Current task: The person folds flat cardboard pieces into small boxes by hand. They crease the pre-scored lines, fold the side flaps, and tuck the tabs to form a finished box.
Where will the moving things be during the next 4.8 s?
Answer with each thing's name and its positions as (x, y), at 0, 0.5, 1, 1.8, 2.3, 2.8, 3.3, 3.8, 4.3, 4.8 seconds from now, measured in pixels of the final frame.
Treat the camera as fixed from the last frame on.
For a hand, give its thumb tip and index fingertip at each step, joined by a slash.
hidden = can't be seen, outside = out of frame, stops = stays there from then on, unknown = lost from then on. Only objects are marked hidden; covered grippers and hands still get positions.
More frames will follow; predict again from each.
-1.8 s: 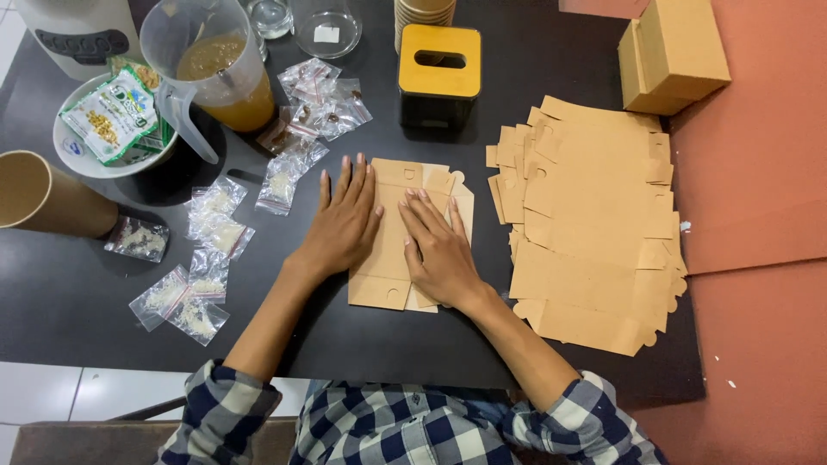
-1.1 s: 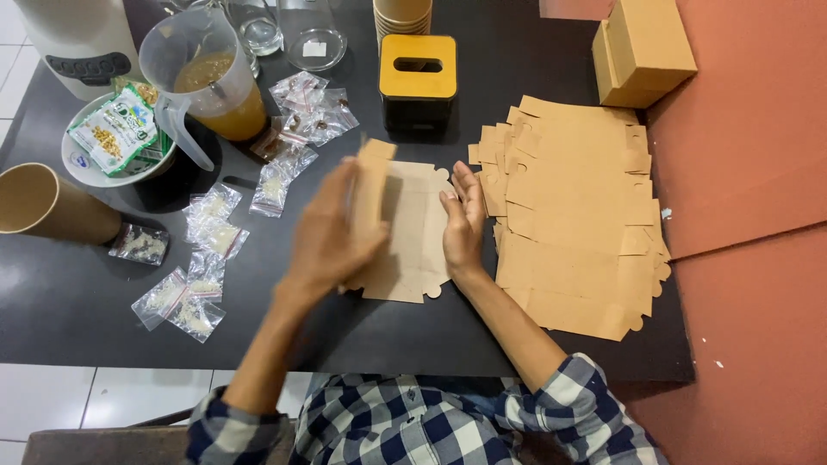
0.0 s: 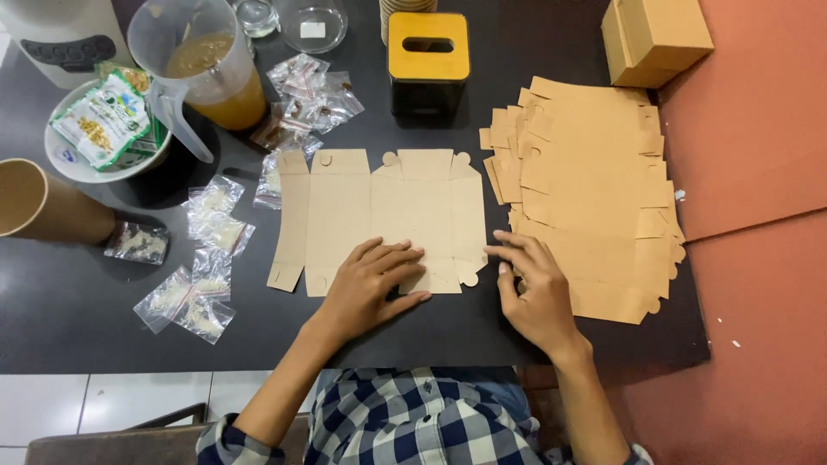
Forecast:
brown cardboard box blank: (381, 220) (374, 216) (371, 208) (371, 206) (371, 208) (371, 207) (373, 214) (376, 249) (369, 226) (353, 223)
left hand: (427, 296)/(424, 272) (408, 240)/(408, 241) (415, 229)/(421, 230) (417, 234)/(423, 235) (416, 235)/(422, 236) (417, 232)/(424, 233) (415, 264)/(429, 245) (385, 332)/(399, 330) (285, 260)/(293, 257) (353, 359)/(353, 290)
right hand: (502, 269)/(481, 254) (482, 272)/(465, 247) (444, 241)/(455, 241) (443, 239)/(450, 236) (439, 239)/(455, 240) (438, 232)/(455, 240) (445, 240)/(440, 251) (481, 213)/(448, 246) (435, 267)/(414, 292) (380, 310)/(371, 292)

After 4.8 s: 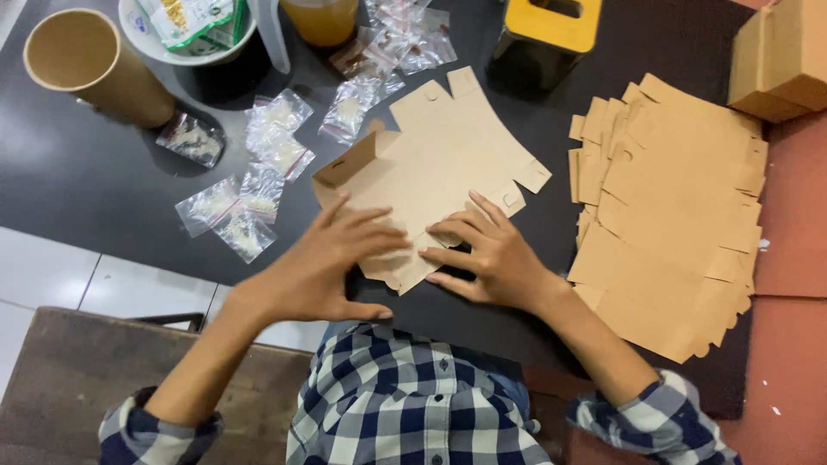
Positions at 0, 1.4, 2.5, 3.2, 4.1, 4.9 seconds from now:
brown cardboard box blank: (426, 178) (407, 170) (408, 169) (410, 170) (413, 183) (485, 208)
left hand: (395, 318)/(410, 248) (370, 235)/(351, 226) (375, 240)/(363, 244) (380, 241)/(363, 251) (398, 265)/(384, 273) (441, 294)/(417, 303)
right hand: (427, 276)/(423, 255) (398, 212)/(396, 221) (396, 215)/(393, 224) (402, 224)/(397, 231) (458, 178)/(455, 184) (522, 253)/(529, 213)

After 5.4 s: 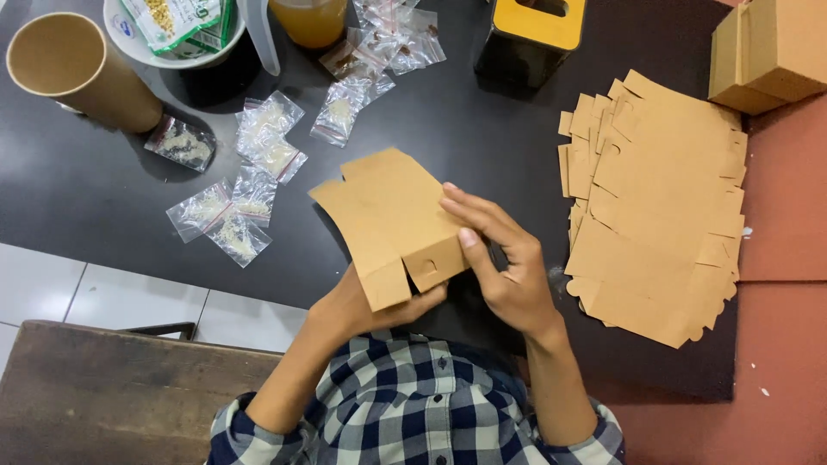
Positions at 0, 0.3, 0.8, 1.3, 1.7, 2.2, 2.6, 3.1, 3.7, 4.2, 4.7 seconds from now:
brown cardboard box blank: (398, 226) (409, 191) (443, 193) (429, 209) (421, 210) (414, 212) (416, 212) (416, 211) (420, 207) (414, 209) (407, 207)
left hand: (438, 281)/(428, 284) (439, 248)/(442, 200) (456, 255)/(447, 188) (446, 254)/(451, 229) (441, 260)/(437, 228) (444, 261)/(442, 232) (435, 254)/(439, 224) (436, 255)/(448, 222) (461, 252)/(470, 210) (482, 233)/(452, 209) (417, 258)/(460, 234)
right hand: (463, 231)/(442, 200) (544, 220)/(521, 202) (527, 234)/(494, 242) (495, 234)/(495, 237) (495, 232)/(501, 239) (472, 235)/(485, 241) (480, 232)/(493, 240) (472, 235)/(484, 245) (480, 232)/(503, 191) (467, 237)/(483, 185) (461, 245)/(482, 195)

